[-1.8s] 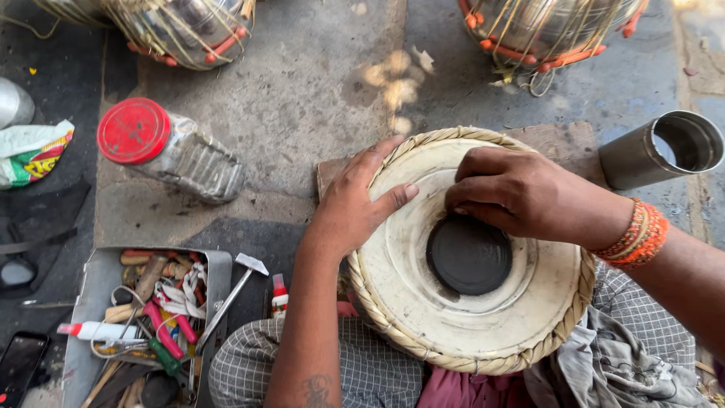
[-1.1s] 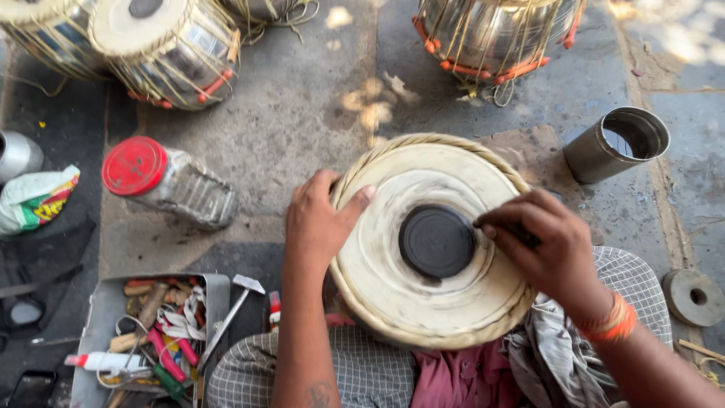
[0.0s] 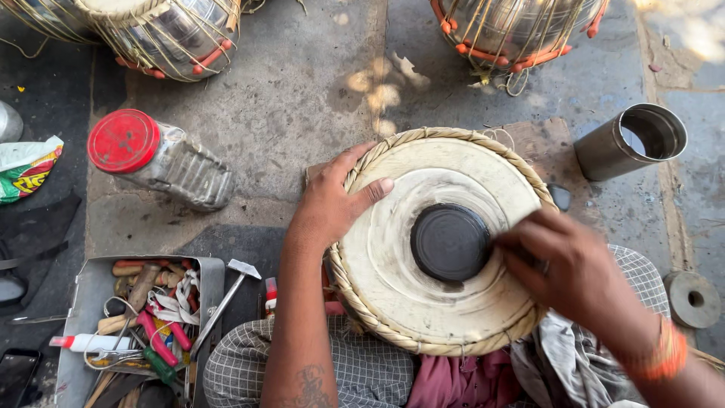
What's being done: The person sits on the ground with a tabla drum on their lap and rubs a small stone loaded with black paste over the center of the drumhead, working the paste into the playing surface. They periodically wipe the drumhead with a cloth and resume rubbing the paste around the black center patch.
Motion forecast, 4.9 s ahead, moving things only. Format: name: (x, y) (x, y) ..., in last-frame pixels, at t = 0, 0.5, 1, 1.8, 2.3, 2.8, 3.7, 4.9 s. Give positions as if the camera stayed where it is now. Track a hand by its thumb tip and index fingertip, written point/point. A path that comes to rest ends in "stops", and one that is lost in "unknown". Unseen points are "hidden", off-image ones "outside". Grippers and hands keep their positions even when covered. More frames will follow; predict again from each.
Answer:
small slim dark rubbing stone: (523, 252) (506, 197) (504, 212) (515, 185) (511, 192) (508, 192) (501, 188) (519, 216)
left hand: (394, 184)/(370, 145) (386, 175)/(354, 135) (393, 183)/(366, 141) (389, 181)/(372, 131) (388, 188)/(370, 138) (388, 188)/(370, 140) (390, 187)/(370, 139) (378, 178)/(341, 161)
right hand: (498, 259)/(494, 246) (491, 201)/(487, 186) (486, 216)/(481, 199) (497, 188)/(494, 175) (497, 200)/(493, 185) (497, 201)/(489, 186) (486, 196)/(482, 182) (497, 216)/(502, 202)

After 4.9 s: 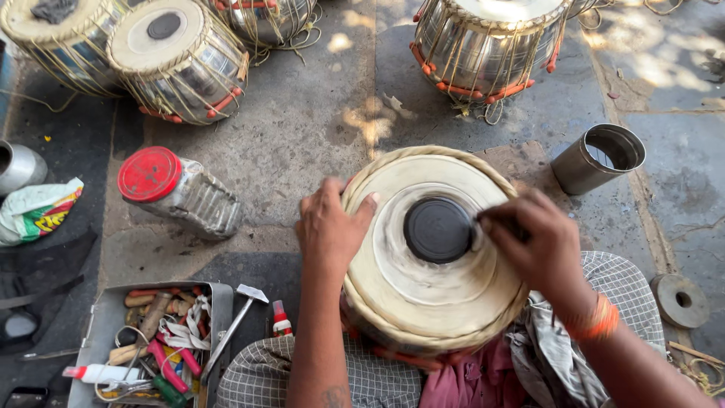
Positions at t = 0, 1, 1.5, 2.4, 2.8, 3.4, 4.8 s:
tabla drum with cream head and black center: (434, 247) (435, 247) (444, 257) (418, 247) (429, 254) (430, 248) (439, 238)
small slim dark rubbing stone: (505, 223) (503, 222) (463, 197) (486, 205) (458, 207) (487, 251) (526, 228)
grey wiping cloth: (561, 360) (561, 360) (561, 360) (561, 360) (561, 360) (561, 360) (630, 406)
left hand: (377, 200)/(343, 188) (381, 198)/(353, 173) (394, 201)/(372, 162) (349, 198)/(325, 184) (372, 201)/(356, 170) (356, 191)/(344, 180) (587, 358)/(587, 314)
right hand: (486, 225)/(489, 212) (481, 225)/(479, 213) (448, 202)/(441, 191) (468, 211)/(466, 198) (444, 209)/(437, 196) (468, 249)/(467, 237) (608, 376)/(591, 350)

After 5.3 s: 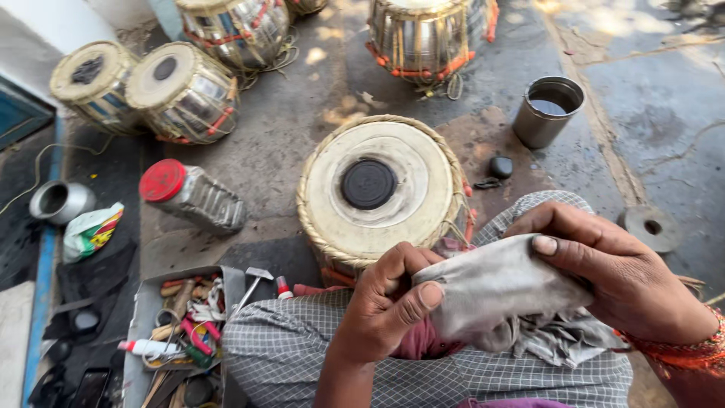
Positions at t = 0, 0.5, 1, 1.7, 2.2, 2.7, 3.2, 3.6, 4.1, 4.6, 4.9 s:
tabla drum with cream head and black center: (379, 190) (379, 190) (401, 206) (393, 207) (378, 188) (370, 184) (370, 184) (382, 199) (377, 193) (388, 198) (388, 200)
grey wiping cloth: (510, 295) (528, 271) (491, 251) (482, 259) (491, 252) (492, 274) (495, 249) (490, 257) (473, 256) (499, 259) (493, 276)
left hand: (436, 293)/(432, 289) (472, 295)/(473, 274) (335, 168)/(333, 155) (330, 174)/(330, 166) (334, 201)/(305, 180) (430, 227)/(432, 245) (482, 275)/(475, 262) (332, 156)/(329, 139) (331, 165)/(332, 148) (328, 172)/(327, 156) (312, 180)/(307, 162)
right hand: (546, 245)/(521, 244) (593, 184)/(527, 179) (410, 160)/(388, 151) (456, 209)/(425, 196) (486, 224)/(466, 230) (496, 251)/(482, 249) (518, 213)/(476, 190) (429, 173)/(401, 157) (446, 201)/(418, 190) (453, 235)/(430, 217) (439, 232)/(426, 227)

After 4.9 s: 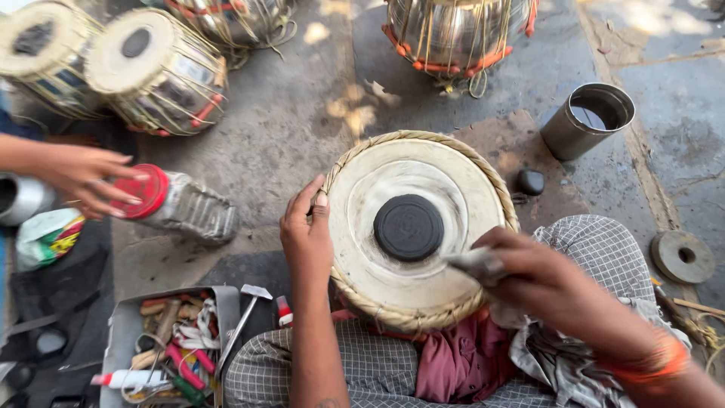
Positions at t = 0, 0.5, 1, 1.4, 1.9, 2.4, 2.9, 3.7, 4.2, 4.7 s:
tabla drum with cream head and black center: (419, 229) (426, 227) (426, 227) (407, 217) (408, 212) (419, 227) stops
grey wiping cloth: (566, 351) (588, 363) (571, 351) (613, 349) (568, 323) (568, 310) (571, 324) (596, 304) (616, 390) (523, 381)
left hand: (325, 197)/(319, 175) (469, 310)/(475, 315) (451, 288)/(445, 303) (338, 209)/(313, 192) (334, 194)/(305, 173) (342, 176)/(343, 158) (340, 181)/(341, 167) (319, 196)/(322, 177) (497, 346)/(488, 345) (511, 322)/(492, 341)
right hand: (488, 279)/(470, 271) (588, 347)/(558, 333) (622, 357)/(552, 342) (482, 275)/(469, 256) (475, 155)/(467, 145) (460, 201)/(431, 182) (494, 235)/(470, 219) (477, 279)/(458, 263) (590, 393)/(541, 352) outside/(522, 374)

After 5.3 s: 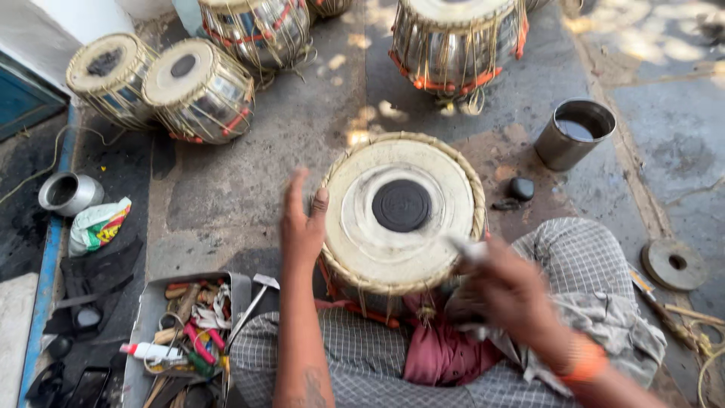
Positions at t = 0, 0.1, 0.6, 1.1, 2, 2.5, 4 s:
tabla drum with cream head and black center: (400, 213) (401, 214) (403, 228) (402, 230) (409, 231) (405, 228) (396, 244)
grey wiping cloth: (583, 334) (571, 324) (492, 276) (467, 258) (504, 270) (554, 335) (548, 316)
left hand: (326, 183)/(304, 162) (318, 182)/(319, 165) (345, 177)/(346, 168) (346, 189)/(349, 176) (344, 190)/(345, 179) (336, 186)/(334, 178) (324, 202)/(324, 192)
right hand: (476, 272)/(460, 257) (444, 271)/(428, 251) (448, 187)/(423, 171) (469, 220)/(444, 208) (462, 265)/(447, 249) (560, 350)/(563, 346) (576, 122)/(572, 115)

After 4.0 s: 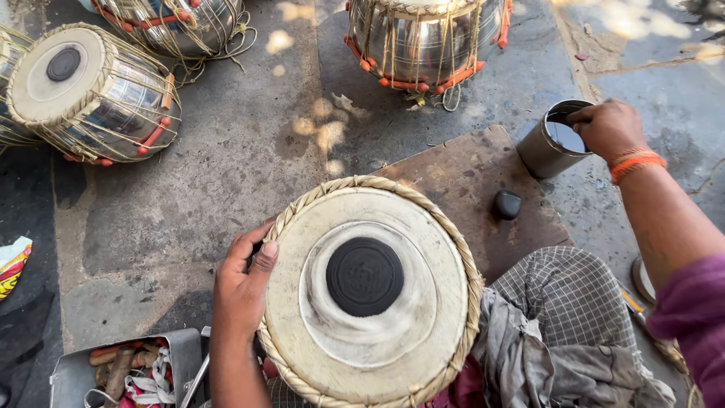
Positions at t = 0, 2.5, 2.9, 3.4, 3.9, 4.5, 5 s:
tabla drum with cream head and black center: (369, 292) (364, 291) (382, 273) (399, 278) (402, 276) (400, 270) (404, 278)
small slim dark rubbing stone: hidden hidden hidden (425, 212) (420, 224) (450, 219) (402, 220)
left hand: (275, 244)/(275, 225) outside/(456, 385) (299, 222)/(293, 188) (304, 219)/(290, 186) (306, 215)/(310, 189) (309, 213)/(297, 195) (316, 220)/(314, 190)

